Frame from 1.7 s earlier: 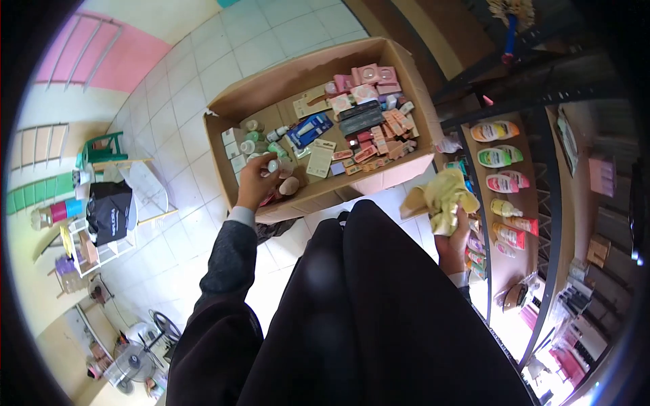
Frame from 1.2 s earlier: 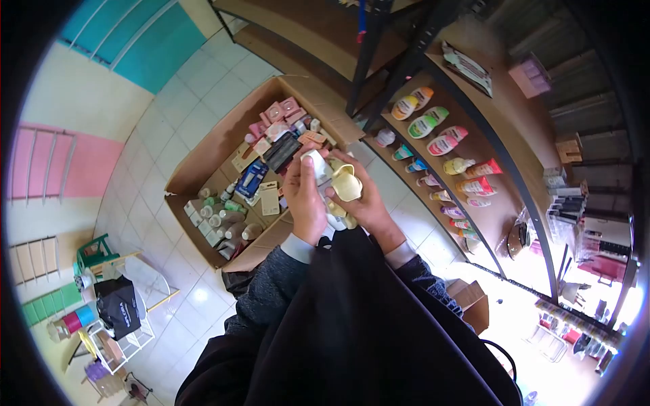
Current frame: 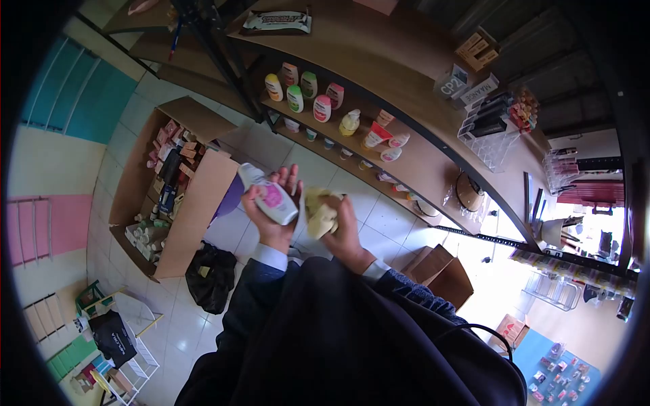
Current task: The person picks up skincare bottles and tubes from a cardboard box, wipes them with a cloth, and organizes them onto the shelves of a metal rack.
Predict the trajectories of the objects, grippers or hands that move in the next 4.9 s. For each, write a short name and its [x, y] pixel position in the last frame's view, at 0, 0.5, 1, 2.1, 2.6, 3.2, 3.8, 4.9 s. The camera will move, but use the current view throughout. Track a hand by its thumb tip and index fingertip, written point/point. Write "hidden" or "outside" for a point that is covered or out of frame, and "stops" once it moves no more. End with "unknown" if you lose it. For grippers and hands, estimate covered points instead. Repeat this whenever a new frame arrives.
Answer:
yellow cloth: [321, 211] [333, 219] [338, 232] [315, 217] [308, 217] [303, 228] [311, 231] [282, 230]
white bottle with pink label: [270, 197] [314, 225] [348, 211] [401, 130] [404, 130] [404, 130] [404, 130] hidden
white bottle with pink label: [391, 154] [391, 154] [391, 154] [391, 154] [391, 154] [391, 154] [391, 154] [346, 127]
yellow pump bottle: [349, 123] [349, 123] [349, 123] [349, 123] [349, 123] [373, 184] [412, 169] [412, 169]
left hand: [253, 188]/[274, 173] [304, 212]/[316, 212] [340, 209]/[346, 217] [307, 215]/[314, 225] [301, 214]/[308, 227] [295, 224]/[303, 234] [306, 230]/[310, 243] [283, 231]/[287, 240]
right hand: [320, 225]/[327, 199] [323, 208]/[335, 183] [359, 203]/[359, 186] [411, 118]/[416, 113] [358, 120]/[356, 110] [387, 178]/[387, 171] [424, 166]/[426, 157] [350, 126]/[349, 116]

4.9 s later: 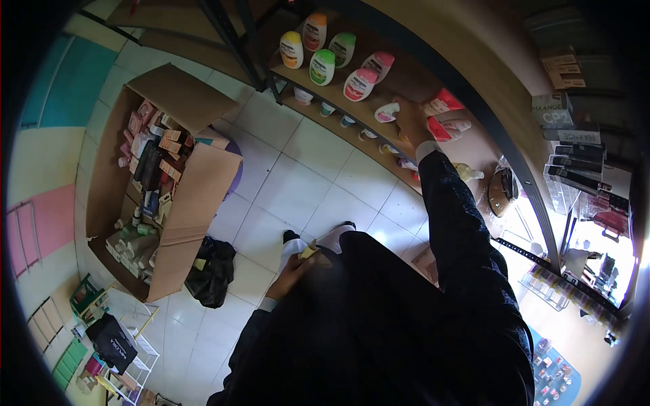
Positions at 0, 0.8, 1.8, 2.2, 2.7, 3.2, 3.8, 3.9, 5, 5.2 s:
yellow cloth: [308, 253] [322, 245] [314, 247] [315, 242] [321, 241] [319, 243] [316, 245] [316, 245] [318, 252] [318, 256]
white bottle with pink label: [456, 127] [452, 129] [401, 92] stops
left hand: [312, 258]/[314, 262] [324, 255]/[325, 257] [321, 267]/[319, 261] [323, 263]/[318, 256] [328, 261]/[324, 254] [325, 263]/[322, 257] [326, 263]/[321, 256] [326, 262]/[321, 256] [324, 271]/[321, 267] [322, 274]/[319, 268]
right hand: [395, 113]/[395, 101] [449, 140]/[453, 124] [404, 86]/[408, 79] [407, 91]/[412, 83] [458, 127]/[464, 119] [484, 113]/[484, 108] [427, 66]/[427, 61] [426, 65]/[426, 60] [466, 172]/[490, 168] [467, 172]/[479, 165]

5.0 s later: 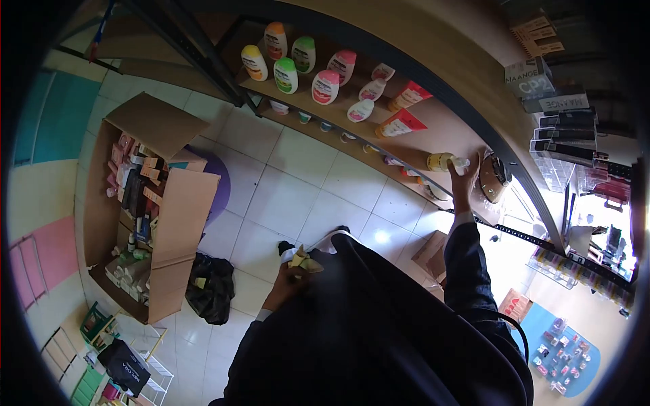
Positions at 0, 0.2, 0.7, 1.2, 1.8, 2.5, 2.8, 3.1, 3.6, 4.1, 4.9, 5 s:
yellow cloth: [303, 262] [303, 265] [288, 274] [288, 275] [296, 268] [190, 242] [185, 204] [133, 203] [117, 212] [74, 277] [74, 283] [71, 287]
yellow pump bottle: [444, 162] [443, 161] [432, 160] [418, 147] stops
white bottle with pink label: hidden hidden hidden hidden hidden [150, 282] [150, 282] [150, 282] [148, 279] [83, 274] [74, 261] [73, 259]
left hand: [311, 280]/[308, 276] [310, 283]/[307, 277] [293, 289]/[289, 288] [295, 290]/[292, 287] [305, 285]/[302, 284] [238, 291]/[176, 261] [145, 290]/[126, 260] [122, 278]/[114, 270] [149, 278]/[150, 278] [82, 270]/[81, 259] [64, 263]/[69, 242] [63, 260]/[69, 244]
right hand: [450, 161]/[475, 153] [452, 161]/[463, 152] [443, 162]/[452, 154] [428, 146]/[434, 135] [427, 147]/[434, 137] [220, 269]/[215, 234] [190, 198]/[181, 196] [129, 194]/[132, 196] [112, 206]/[118, 205] [82, 284]/[61, 259] [89, 294]/[61, 272] [87, 299]/[60, 278]

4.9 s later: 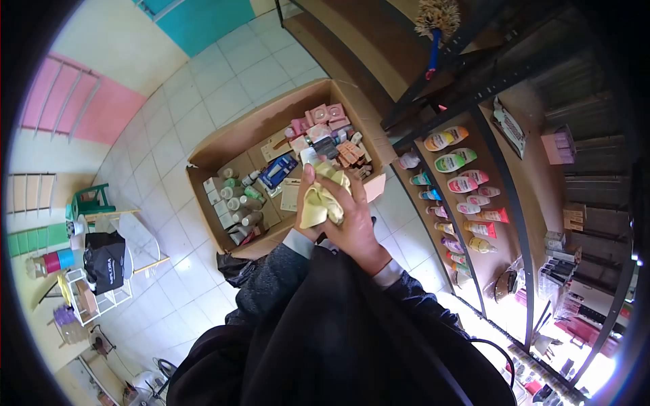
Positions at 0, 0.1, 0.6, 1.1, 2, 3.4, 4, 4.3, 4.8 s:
yellow cloth: [324, 197] [323, 198] [388, 197] [381, 186] [425, 272] [418, 279] [372, 207] [351, 208] [346, 206]
white bottle with pink label: [316, 176] [315, 173] [324, 185] [354, 207] [499, 188] stops
left hand: [302, 167]/[325, 160] [299, 163]/[324, 160] [308, 154]/[332, 152] [347, 176]/[369, 178] [428, 282]/[426, 283] [422, 289]/[416, 287] [387, 226]/[386, 214] [347, 226]/[346, 212] [340, 198]/[343, 194]
right hand: [323, 214]/[323, 178] [328, 219]/[325, 184] [388, 206]/[399, 186] [394, 193]/[403, 179] [512, 194]/[508, 191] [508, 177]/[514, 175] [385, 218]/[373, 198] [355, 226]/[351, 197] [354, 200]/[350, 190]

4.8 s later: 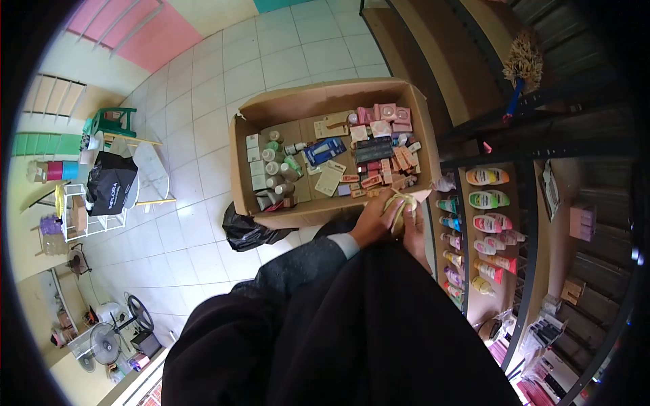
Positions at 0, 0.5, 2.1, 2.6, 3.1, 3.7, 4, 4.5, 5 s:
yellow cloth: [399, 209] [434, 260] [395, 185] [451, 282] [465, 365] [483, 349] [486, 330] [437, 313] [413, 306]
small green bottle: [273, 146] [273, 146] [402, 158] [469, 273] [483, 359] [474, 361] [468, 344] [475, 323] [476, 300]
left hand: [400, 200]/[400, 197] [415, 270]/[421, 251] [405, 139]/[416, 130] [487, 247]/[487, 252] [507, 342]/[498, 348] [494, 347]/[487, 351] [485, 330]/[478, 330] [439, 305]/[438, 303] [411, 302]/[410, 306]
right hand: [409, 206]/[405, 196] [463, 255]/[458, 242] [400, 193]/[426, 159] [460, 284]/[474, 280] [462, 363]/[481, 360] [476, 356]/[499, 341] [456, 349]/[472, 342] [471, 322]/[480, 323] [474, 298]/[481, 298]

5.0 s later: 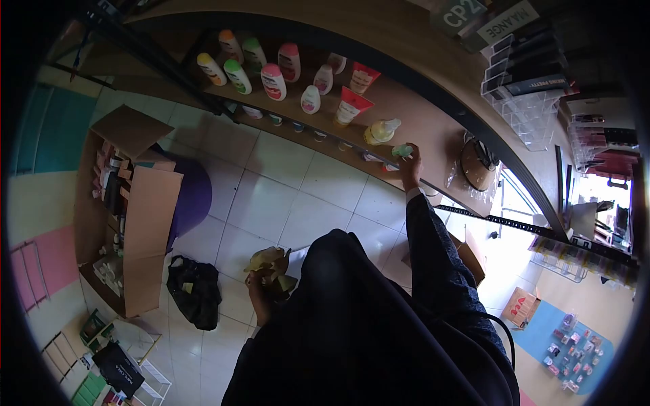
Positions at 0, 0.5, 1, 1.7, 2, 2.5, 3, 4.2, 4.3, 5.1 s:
yellow cloth: [270, 269] [205, 265] [162, 246] [127, 236] [100, 229] [120, 236] [287, 235] [310, 256] [306, 257] [298, 255]
small green bottle: hidden hidden [95, 277] [126, 241] [100, 245] [97, 271] [293, 264] [423, 148] [423, 137] [409, 134]
left hand: [251, 272]/[270, 272] [216, 274]/[205, 265] [99, 256]/[95, 252] [127, 246]/[126, 244] [105, 248]/[99, 241] [110, 276]/[103, 246] [322, 272]/[304, 245] [319, 257]/[298, 253] [315, 258]/[303, 259] [303, 256]/[302, 267]
right hand: [396, 154]/[406, 143] [256, 230]/[251, 204] [158, 222]/[157, 229] [120, 224]/[128, 218] [97, 227]/[99, 215] [121, 241]/[121, 220] [290, 272]/[301, 242] [419, 151]/[424, 141] [419, 142]/[424, 130] [412, 140]/[408, 125]

